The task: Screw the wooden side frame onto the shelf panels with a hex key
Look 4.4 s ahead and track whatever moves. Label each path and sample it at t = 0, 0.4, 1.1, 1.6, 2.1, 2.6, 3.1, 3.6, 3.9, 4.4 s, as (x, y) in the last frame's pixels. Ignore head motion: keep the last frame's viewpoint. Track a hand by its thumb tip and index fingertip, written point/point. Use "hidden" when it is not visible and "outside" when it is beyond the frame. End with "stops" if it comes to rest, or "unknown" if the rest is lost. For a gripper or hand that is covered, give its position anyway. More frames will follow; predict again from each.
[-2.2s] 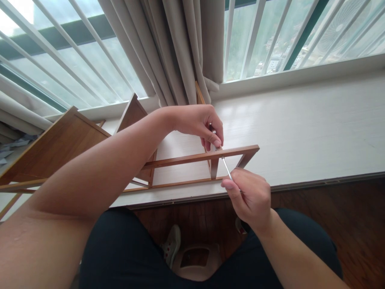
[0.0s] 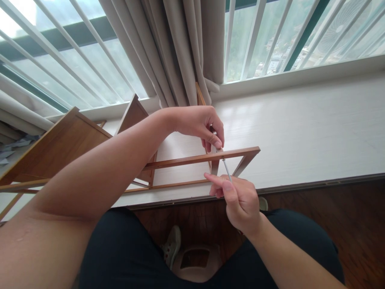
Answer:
silver L-shaped hex key: (228, 172) (227, 171) (224, 187) (205, 196) (212, 185) (209, 184) (224, 179) (230, 171) stops
right hand: (224, 184)/(204, 176) (225, 182)/(202, 179) (222, 199)/(192, 195) (193, 215)/(197, 222) (204, 195)/(214, 205) (211, 192)/(214, 199) (227, 188)/(226, 193) (234, 183)/(235, 189) (233, 184)/(234, 188) (226, 185)/(226, 185)

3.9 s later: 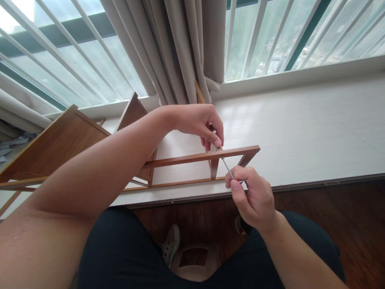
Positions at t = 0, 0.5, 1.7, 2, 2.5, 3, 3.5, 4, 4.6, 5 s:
silver L-shaped hex key: (229, 169) (226, 170) (228, 171) (229, 171) (229, 171) (225, 170) (225, 173) (224, 201) (212, 191) (204, 193)
right hand: (232, 183)/(233, 187) (225, 184)/(225, 184) (226, 183)/(227, 194) (227, 183)/(221, 191) (227, 182)/(216, 191) (223, 183)/(199, 186) (224, 186)/(197, 184) (204, 197)/(209, 215) (213, 199)/(220, 207) (212, 189)/(217, 200)

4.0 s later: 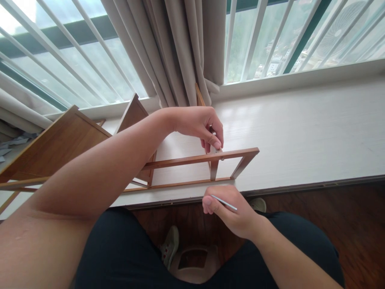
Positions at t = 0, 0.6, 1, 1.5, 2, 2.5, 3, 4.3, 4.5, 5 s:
silver L-shaped hex key: (224, 202) (211, 193) (204, 194) (214, 180) (233, 187) (229, 176) (227, 170) (225, 167) stops
right hand: (204, 198)/(209, 216) (213, 200)/(220, 208) (212, 191)/(217, 201) (216, 190)/(218, 194) (237, 183)/(229, 184) (235, 181)/(235, 181) (229, 192)/(221, 192) (232, 189)/(219, 183) (233, 188)/(222, 182) (232, 189)/(224, 183)

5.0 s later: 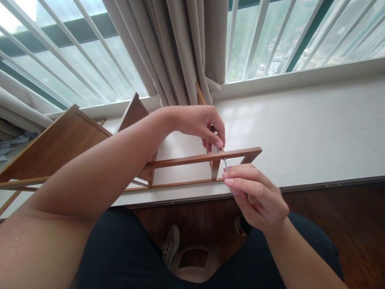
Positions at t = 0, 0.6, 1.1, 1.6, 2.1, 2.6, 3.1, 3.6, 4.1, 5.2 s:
silver L-shaped hex key: (226, 167) (227, 167) (227, 168) (229, 170) (230, 172) (231, 173) (231, 172) (231, 172) (230, 172) (225, 176)
right hand: (234, 189)/(227, 184) (233, 185)/(231, 181) (233, 185)/(232, 182) (233, 184)/(233, 182) (232, 183)/(235, 182) (232, 183)/(240, 184) (233, 184)/(244, 183) (232, 184)/(243, 184) (230, 185)/(238, 188) (231, 186)/(235, 183)

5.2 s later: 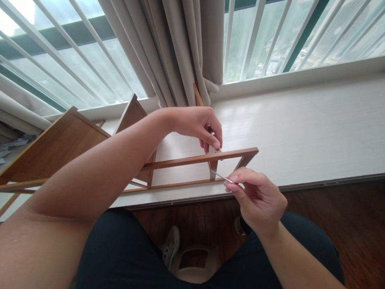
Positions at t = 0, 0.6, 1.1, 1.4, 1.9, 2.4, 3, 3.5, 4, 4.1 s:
silver L-shaped hex key: (222, 177) (235, 180) (226, 175) (224, 167) (224, 167) (223, 166) (224, 169) stops
right hand: (229, 186)/(232, 183) (237, 180)/(240, 179) (227, 191)/(220, 176) (231, 190)/(220, 177) (228, 188)/(218, 175) (228, 188)/(215, 175) (227, 186)/(220, 178) (227, 186)/(224, 182) stops

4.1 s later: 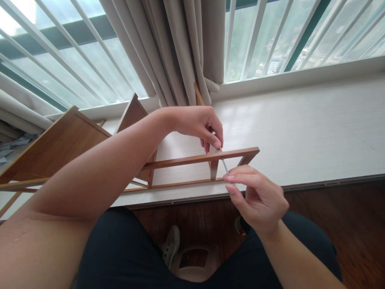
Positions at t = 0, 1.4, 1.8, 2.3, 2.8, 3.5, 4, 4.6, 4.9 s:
silver L-shaped hex key: (226, 169) (226, 172) (224, 172) (225, 172) (225, 175) (215, 176) (203, 185) (209, 200) (211, 182)
right hand: (226, 186)/(227, 182) (233, 181)/(227, 191) (231, 184)/(224, 190) (233, 183)/(227, 189) (232, 186)/(226, 192) (223, 185)/(220, 186) (210, 192)/(209, 195) (215, 189)/(214, 192) (213, 192)/(218, 199)

